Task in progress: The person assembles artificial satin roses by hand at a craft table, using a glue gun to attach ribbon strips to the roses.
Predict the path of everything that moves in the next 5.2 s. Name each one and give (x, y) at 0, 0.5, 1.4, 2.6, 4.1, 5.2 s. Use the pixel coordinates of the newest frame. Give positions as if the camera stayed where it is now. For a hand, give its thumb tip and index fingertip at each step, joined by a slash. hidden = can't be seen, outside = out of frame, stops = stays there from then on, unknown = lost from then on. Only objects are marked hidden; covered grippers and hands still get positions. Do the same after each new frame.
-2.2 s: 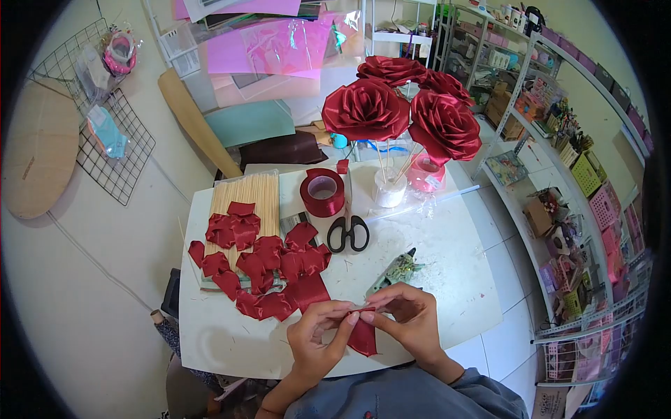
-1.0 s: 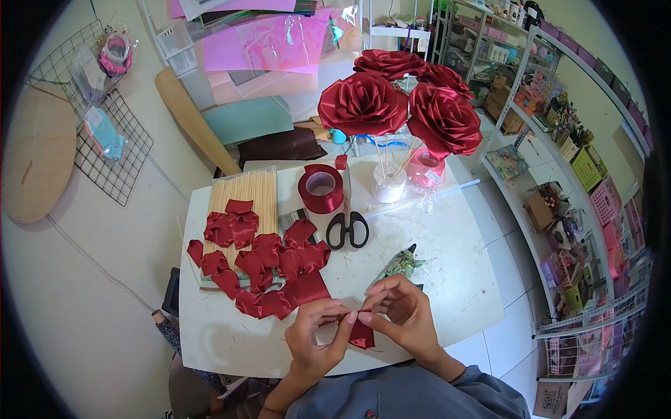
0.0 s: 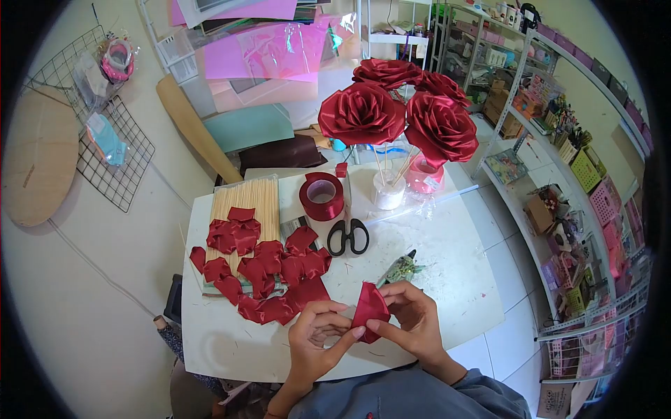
red satin ribbon petal: (370, 312) (370, 325) (360, 336) (352, 343) (360, 336) (363, 335)
left hand: (362, 331)/(341, 306) (365, 333)/(344, 303) (357, 329)/(336, 298) (341, 323)/(321, 299) (350, 325)/(315, 306) (352, 329)/(350, 324)
right hand: (372, 323)/(376, 292) (372, 318)/(371, 297) (374, 323)/(365, 312) (376, 340)/(357, 323) (357, 339)/(370, 288) (361, 337)/(372, 287)

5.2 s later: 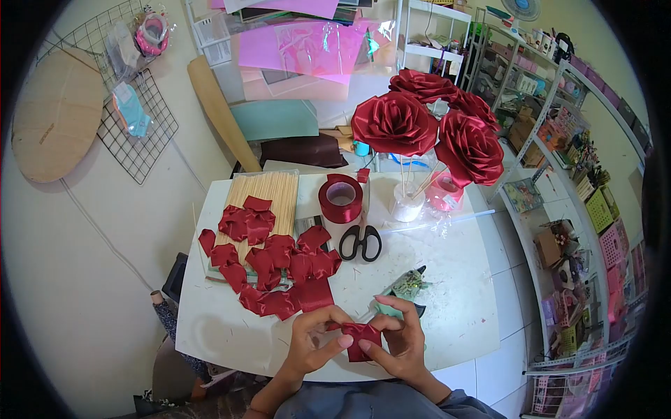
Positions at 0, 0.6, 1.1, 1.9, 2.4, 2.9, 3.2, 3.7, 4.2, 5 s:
red satin ribbon petal: (362, 341) (313, 308) (259, 228) stops
red satin ribbon strip: (316, 295) (316, 295) (316, 295) (314, 306) (341, 312) (352, 311) (352, 311) (353, 312) (326, 291) (324, 293)
mint green glue gun: (402, 294) (402, 294) (397, 302) (444, 309) (420, 327) (410, 323) (408, 322) (408, 323) (402, 333) (393, 335)
left hand: (353, 335)/(352, 329) (302, 299)/(293, 309) (268, 231)/(256, 222) (310, 305)/(294, 299) (343, 316)/(324, 300) (352, 319)/(350, 296) (353, 319)/(351, 295) (357, 320)/(355, 296) (335, 308)/(318, 275) (333, 308)/(313, 281)
right hand: (360, 344)/(379, 295) (382, 330)/(406, 306) (399, 332)/(421, 304) (428, 327)/(418, 316) (396, 349)/(394, 330) (388, 343)/(392, 326) (387, 341)/(390, 329) (385, 341)/(389, 331) (384, 355)/(385, 337) (372, 355)/(381, 342)

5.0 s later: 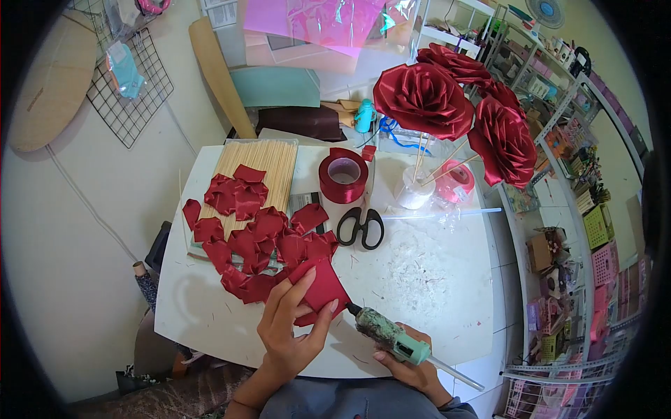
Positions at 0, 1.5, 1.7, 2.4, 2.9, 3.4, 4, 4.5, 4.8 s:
red satin ribbon strip: (323, 290) (369, 342) (369, 345) (368, 355) (371, 354) (373, 358) (369, 360) stops
mint green glue gun: (391, 336) (399, 292) stops
left hand: (328, 303)/(309, 272) (367, 365)/(372, 306) (367, 368)/(372, 312) (368, 378)/(377, 318) (372, 373)/(385, 317) (371, 372)/(388, 322) (367, 377)/(385, 321) stops
right hand: (367, 355)/(376, 340) (394, 339)/(392, 331) (391, 345)/(391, 333) (390, 350)/(388, 338) (398, 350)/(391, 337) (389, 342)/(416, 313) (386, 340)/(413, 312) (393, 342)/(416, 301) (387, 340)/(410, 298)

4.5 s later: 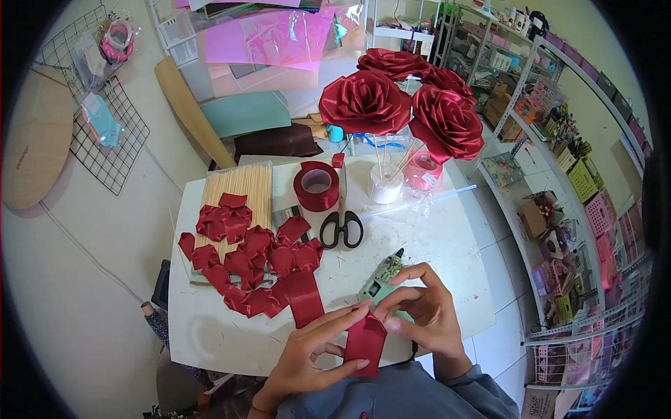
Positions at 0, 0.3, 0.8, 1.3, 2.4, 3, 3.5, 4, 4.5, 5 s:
red satin ribbon strip: (365, 344) (364, 344) (365, 344) (353, 318) (347, 313) (327, 303) (343, 309) (332, 334) (332, 322) (365, 330)
left hand: (364, 360)/(366, 303) (364, 364)/(369, 309) (365, 361)/(371, 303) (356, 334)/(334, 271) (350, 327)/(336, 279) (338, 318)/(295, 268) (340, 326)/(308, 276) (316, 317)/(289, 282) (311, 313)/(277, 279) (353, 341)/(351, 300)
right hand: (381, 324)/(395, 283) (376, 323)/(389, 281) (375, 319)/(389, 281) (379, 343)/(373, 336) (361, 336)/(368, 325) (359, 328)/(362, 316) (360, 321)/(367, 333) (351, 339)/(357, 348) (354, 330)/(354, 329) (373, 317)/(375, 312)

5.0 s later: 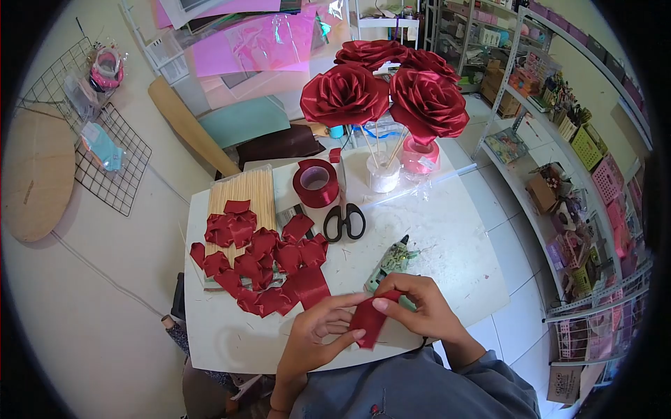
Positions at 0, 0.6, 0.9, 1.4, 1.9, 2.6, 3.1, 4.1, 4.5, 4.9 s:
red satin ribbon strip: (371, 318) (314, 288) (312, 288) (319, 291) (321, 294) (304, 289) (304, 293) (365, 318) stops
mint green glue gun: (391, 268) (393, 279) (401, 301) (380, 304) (379, 305) (373, 322) (399, 277) (387, 265) stops
left hand: (361, 331)/(355, 290) (318, 297)/(304, 268) (315, 292)/(302, 269) (319, 295)/(311, 270) (323, 297)/(314, 272) (308, 292)/(290, 267) (305, 295)/(278, 266) (357, 309)/(357, 292) (354, 308)/(356, 295) (351, 307)/(351, 293)
right hand: (377, 305)/(380, 300) (402, 305)/(412, 278) (382, 329)/(381, 306) (365, 328)/(370, 314) (364, 327)/(371, 315) (364, 343)/(374, 331) (398, 299)/(408, 285) (382, 297)/(376, 287) (372, 308)/(369, 297) (365, 305)/(365, 291)

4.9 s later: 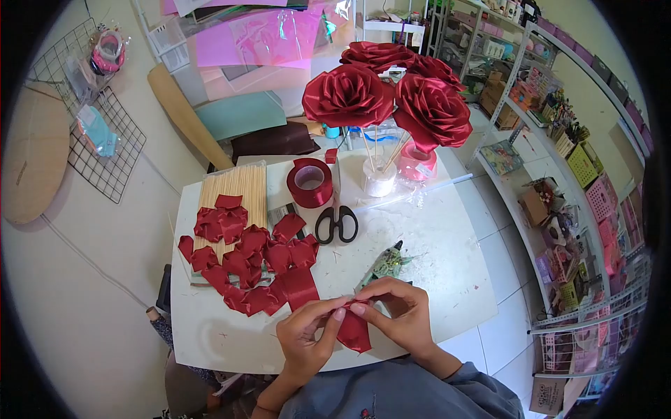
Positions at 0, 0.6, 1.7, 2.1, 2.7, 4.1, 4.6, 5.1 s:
red satin ribbon strip: (353, 328) (355, 326) (342, 324) (341, 325) (349, 328) (369, 315) (357, 332) (355, 336)
left hand: (341, 312)/(342, 298) (348, 315)/(328, 290) (338, 312)/(308, 281) (336, 311)/(306, 283) (348, 320)/(317, 288) (355, 330)/(348, 301) (353, 328)/(343, 289) (349, 330)/(322, 283)
right hand: (355, 310)/(356, 296) (356, 310)/(362, 288) (410, 285)/(413, 286) (460, 259)/(454, 260) (363, 316)/(362, 309) (384, 302)/(382, 287) (375, 318)/(363, 307) (369, 333)/(356, 313)

